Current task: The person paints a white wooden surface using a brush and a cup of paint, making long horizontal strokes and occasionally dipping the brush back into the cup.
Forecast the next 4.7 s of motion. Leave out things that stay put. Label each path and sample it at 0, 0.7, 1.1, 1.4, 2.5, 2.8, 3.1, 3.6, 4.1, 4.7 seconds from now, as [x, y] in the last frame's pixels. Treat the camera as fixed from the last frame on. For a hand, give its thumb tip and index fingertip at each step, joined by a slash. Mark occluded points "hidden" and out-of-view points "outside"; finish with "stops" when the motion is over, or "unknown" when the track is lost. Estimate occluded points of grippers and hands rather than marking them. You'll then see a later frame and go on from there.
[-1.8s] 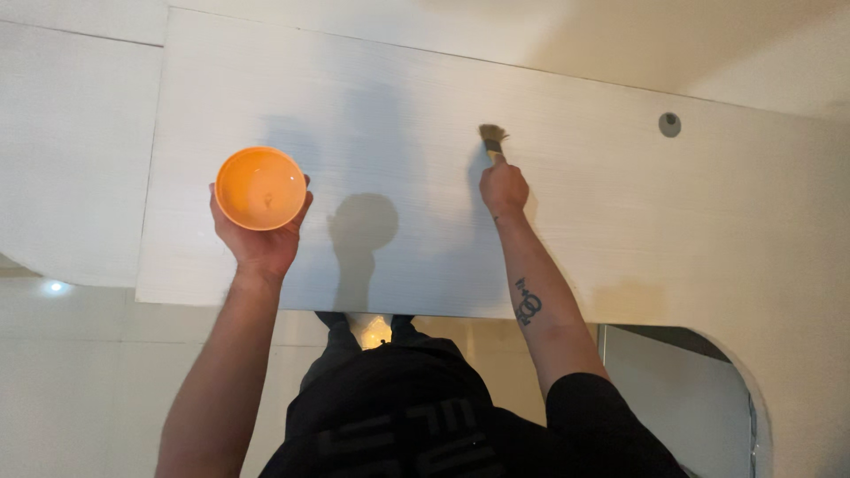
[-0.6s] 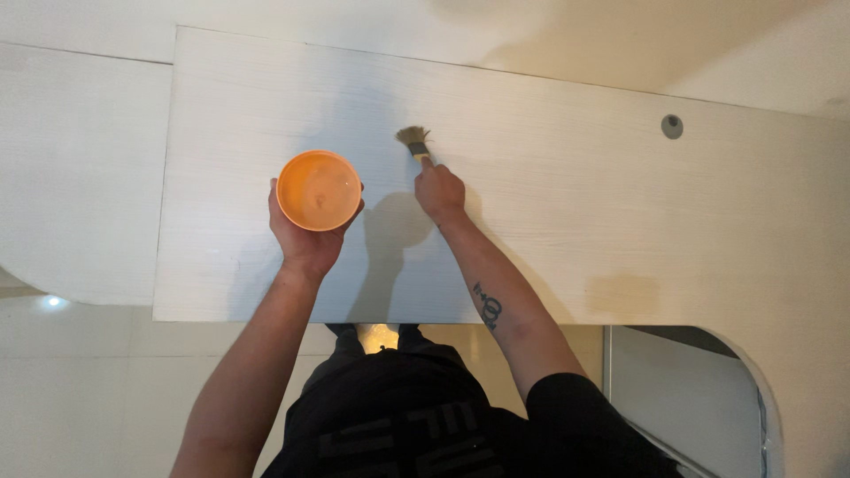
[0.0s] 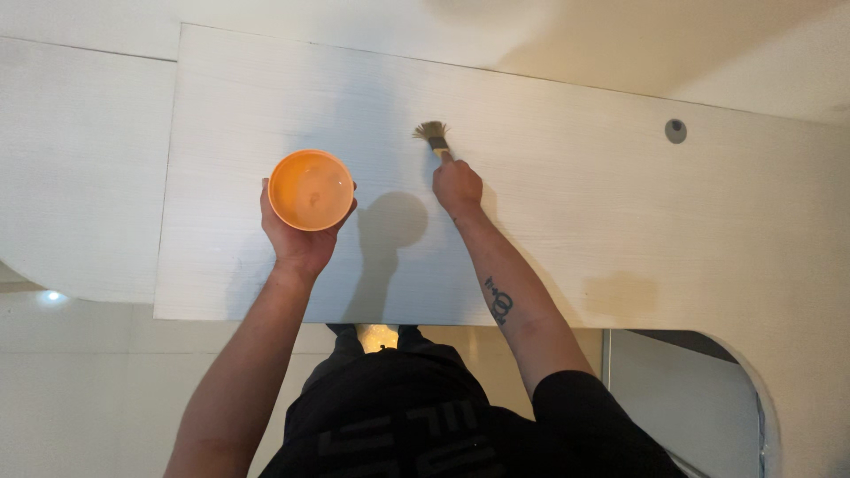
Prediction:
orange plastic cup: [311, 190] [273, 188] [256, 189] [255, 192] [309, 182] [323, 178] [337, 178] [327, 183] [305, 188] [262, 199]
paintbrush: [438, 146] [477, 142] [502, 146] [508, 149] [462, 128] [443, 129] [431, 130] [453, 122] [485, 118] [534, 128]
left hand: [263, 182]/[315, 163] [222, 184]/[276, 160] [208, 186]/[255, 160] [205, 190]/[254, 162] [258, 174]/[312, 153] [274, 169]/[326, 149] [289, 165]/[340, 149] [277, 171]/[329, 153] [253, 182]/[307, 159] [211, 199]/[260, 170]
right hand: [442, 168]/[445, 159] [479, 162]/[481, 153] [500, 164]/[503, 158] [506, 166]/[509, 160] [462, 149]/[465, 143] [445, 151]/[449, 139] [434, 152]/[437, 140] [455, 142]/[457, 135] [485, 137]/[487, 133] [530, 146]/[534, 138]

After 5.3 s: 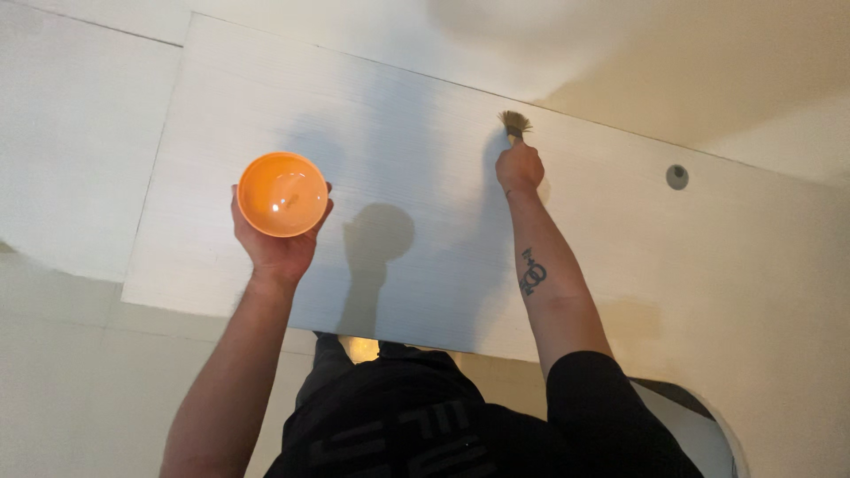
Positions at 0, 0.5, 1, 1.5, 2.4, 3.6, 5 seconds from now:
orange plastic cup: [283, 194] [308, 191] [329, 191] [315, 194] [249, 202] [299, 182] [261, 202]
paintbrush: [514, 134] [479, 128] [451, 121] [470, 119] [494, 116] [439, 115] [503, 153]
left hand: [231, 189]/[285, 165] [255, 181]/[309, 161] [279, 178]/[333, 161] [263, 183]/[317, 164] [195, 204]/[249, 174] [246, 169]/[301, 150] [210, 195]/[264, 170]
right hand: [511, 152]/[513, 146] [477, 146]/[480, 144] [453, 142]/[454, 136] [470, 138]/[472, 132] [490, 135]/[495, 130] [440, 137]/[443, 130] [496, 170]/[503, 165]

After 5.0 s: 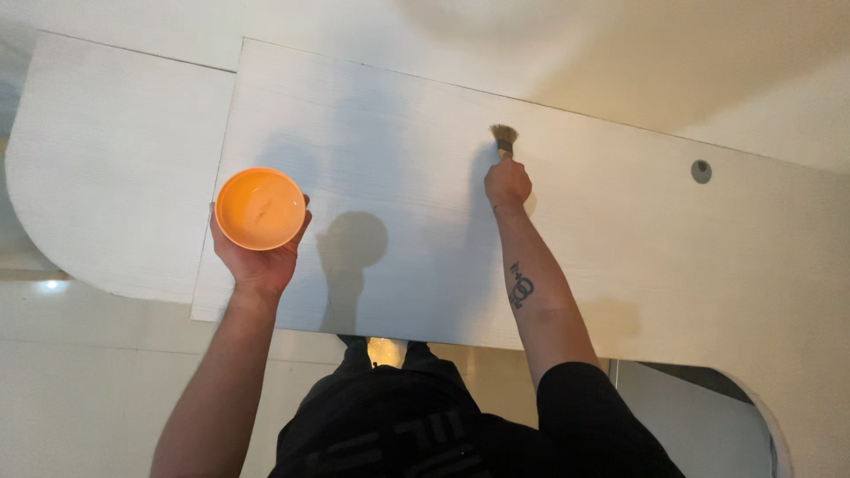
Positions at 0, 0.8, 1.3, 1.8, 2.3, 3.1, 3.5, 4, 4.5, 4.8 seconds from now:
orange plastic cup: [260, 208] [290, 212] [311, 207] [317, 209] [332, 203] [344, 194] [343, 197] [337, 210] stops
paintbrush: [505, 149] [507, 164] [494, 157] [473, 157] [452, 166] [452, 165] [457, 157] [474, 156] [490, 161] [499, 166]
left hand: [210, 204]/[262, 178] [242, 204]/[294, 183] [264, 195]/[317, 178] [271, 199]/[321, 181] [289, 189]/[339, 176] [300, 181]/[351, 166] [300, 185]/[350, 169] [293, 200]/[342, 183] [296, 197]/[343, 183] [299, 191]/[348, 179]
right hand: [499, 166]/[505, 161] [502, 181]/[506, 176] [489, 178]/[493, 168] [472, 177]/[474, 169] [456, 191]/[458, 177] [461, 189]/[461, 174] [463, 182]/[464, 166] [475, 179]/[480, 169] [489, 183]/[492, 176] [496, 188]/[502, 181]

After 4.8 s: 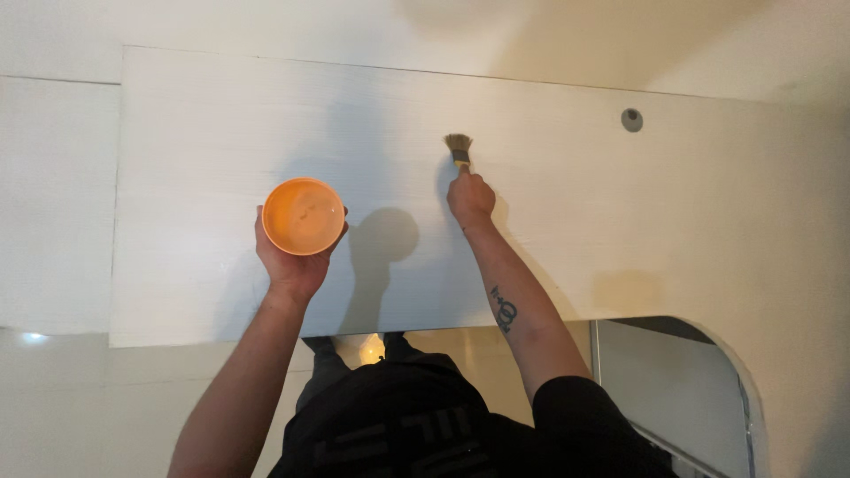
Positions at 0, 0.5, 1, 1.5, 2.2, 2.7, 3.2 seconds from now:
paintbrush: [461, 158] [466, 168] [465, 172] [450, 173] [431, 176] [413, 186] [405, 185]
right hand: [460, 180]/[465, 172] [464, 188]/[469, 181] [461, 194]/[466, 184] [447, 196]/[453, 187] [432, 200]/[436, 185] [419, 211]/[420, 196] [413, 210]/[414, 193]

